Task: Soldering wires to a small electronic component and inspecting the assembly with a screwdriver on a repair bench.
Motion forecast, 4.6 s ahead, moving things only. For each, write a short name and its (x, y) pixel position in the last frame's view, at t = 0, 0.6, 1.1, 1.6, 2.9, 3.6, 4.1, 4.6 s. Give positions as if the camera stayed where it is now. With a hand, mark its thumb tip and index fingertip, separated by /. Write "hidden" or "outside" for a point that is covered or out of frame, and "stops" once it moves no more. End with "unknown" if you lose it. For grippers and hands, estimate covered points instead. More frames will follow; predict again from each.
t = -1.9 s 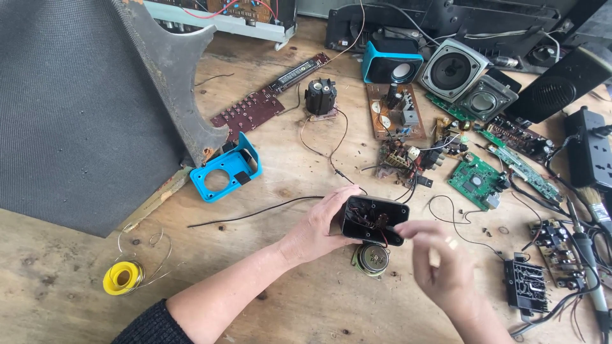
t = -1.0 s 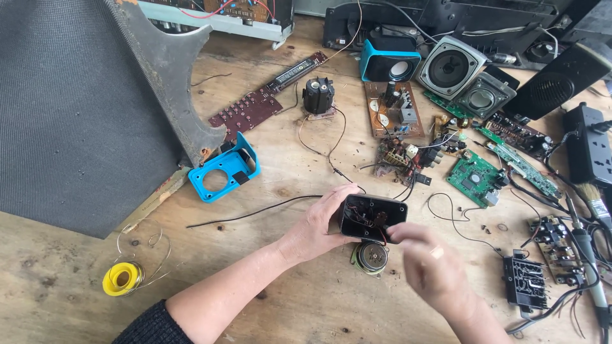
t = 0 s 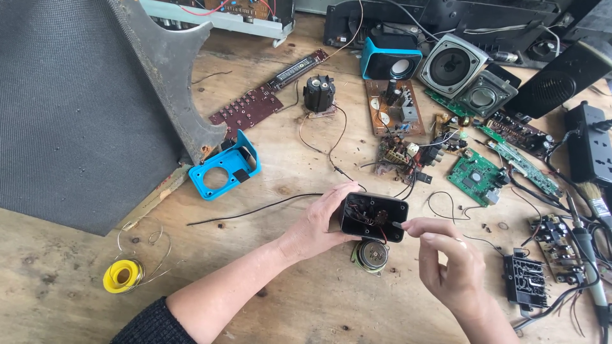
small screwdriver: (413, 230) (409, 237) (411, 235) (416, 225) (415, 233) (407, 240) (409, 238) (404, 246)
right hand: (430, 238)/(426, 238) (418, 240)/(413, 243) (413, 245)/(412, 244) (427, 228)/(420, 234) (420, 239)/(420, 247) (413, 248)/(409, 245) (418, 243)/(413, 244) (405, 252)/(400, 252)

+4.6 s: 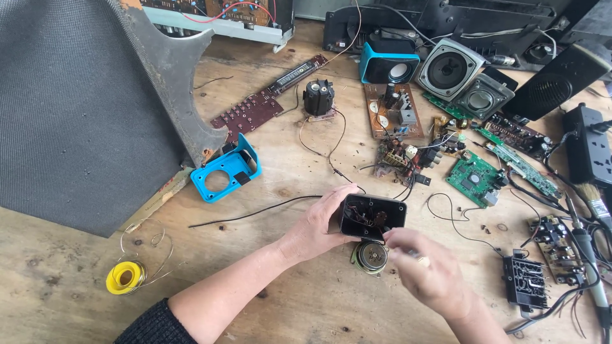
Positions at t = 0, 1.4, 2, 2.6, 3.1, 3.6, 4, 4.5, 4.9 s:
small screwdriver: (402, 247) (414, 232) (402, 247) (409, 235) (413, 228) (406, 237) (412, 230) (407, 238) (411, 232)
right hand: (403, 253)/(397, 253) (428, 235)/(428, 233) (406, 251)/(397, 251) (413, 246)/(409, 243) (425, 232)/(422, 232) (413, 244)/(407, 243) (421, 236)/(418, 235) (414, 242)/(409, 243) (416, 238)/(408, 239)

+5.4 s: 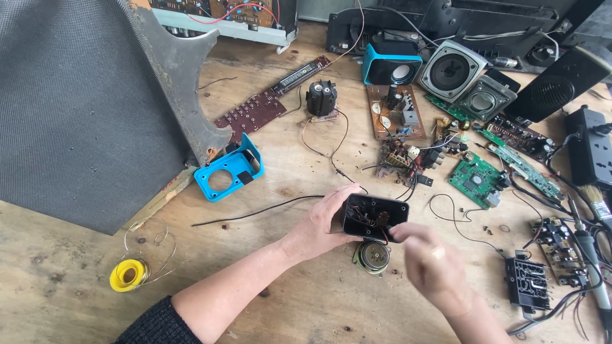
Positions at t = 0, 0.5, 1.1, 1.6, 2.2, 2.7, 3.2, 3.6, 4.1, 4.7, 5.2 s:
small screwdriver: (406, 240) (397, 252) (411, 238) (415, 227) (397, 252) (408, 235) (409, 234) (406, 236) (407, 234) (414, 226) (409, 229)
right hand: (415, 243)/(411, 242) (400, 261)/(392, 256) (423, 243)/(433, 234) (425, 231)/(428, 224) (397, 258)/(391, 260) (416, 242)/(415, 242) (413, 243)/(412, 247) (411, 247)/(409, 242) (416, 243)/(415, 240) (423, 228)/(424, 224) (416, 238)/(413, 234)

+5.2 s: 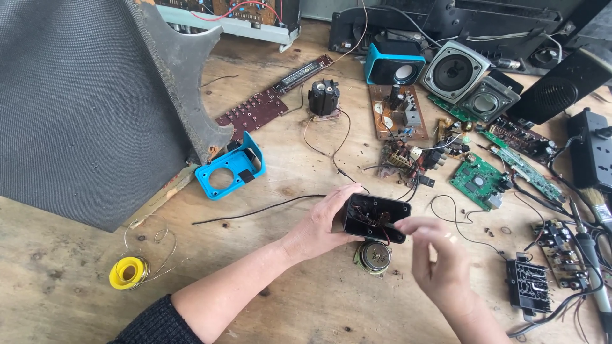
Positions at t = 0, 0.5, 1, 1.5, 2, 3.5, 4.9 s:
small screwdriver: (412, 229) (412, 231) (401, 238) (413, 239) (419, 238) (409, 243) (407, 245)
right hand: (419, 239)/(416, 235) (418, 240)/(418, 235) (400, 249)/(391, 243) (420, 244)/(416, 248) (429, 243)/(423, 247) (412, 249)/(404, 250) (415, 249)/(406, 249)

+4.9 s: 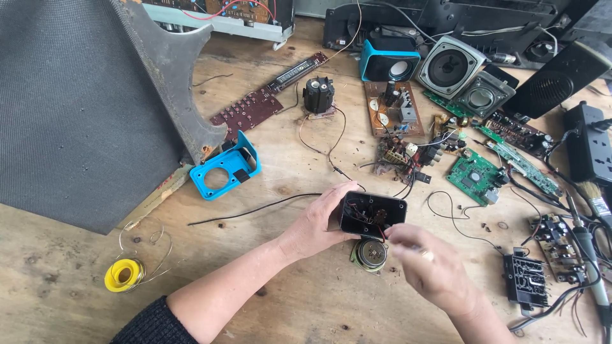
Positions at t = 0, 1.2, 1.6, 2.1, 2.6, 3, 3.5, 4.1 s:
small screwdriver: (403, 243) (407, 236) (413, 229) (415, 226) (412, 228) (413, 228) (398, 232) (394, 241)
right hand: (411, 247)/(401, 247) (413, 247)/(405, 245) (421, 235)/(416, 236) (427, 228)/(426, 222) (418, 233)/(421, 224) (421, 236)/(417, 232) (407, 248)/(384, 234) (398, 259)/(374, 238)

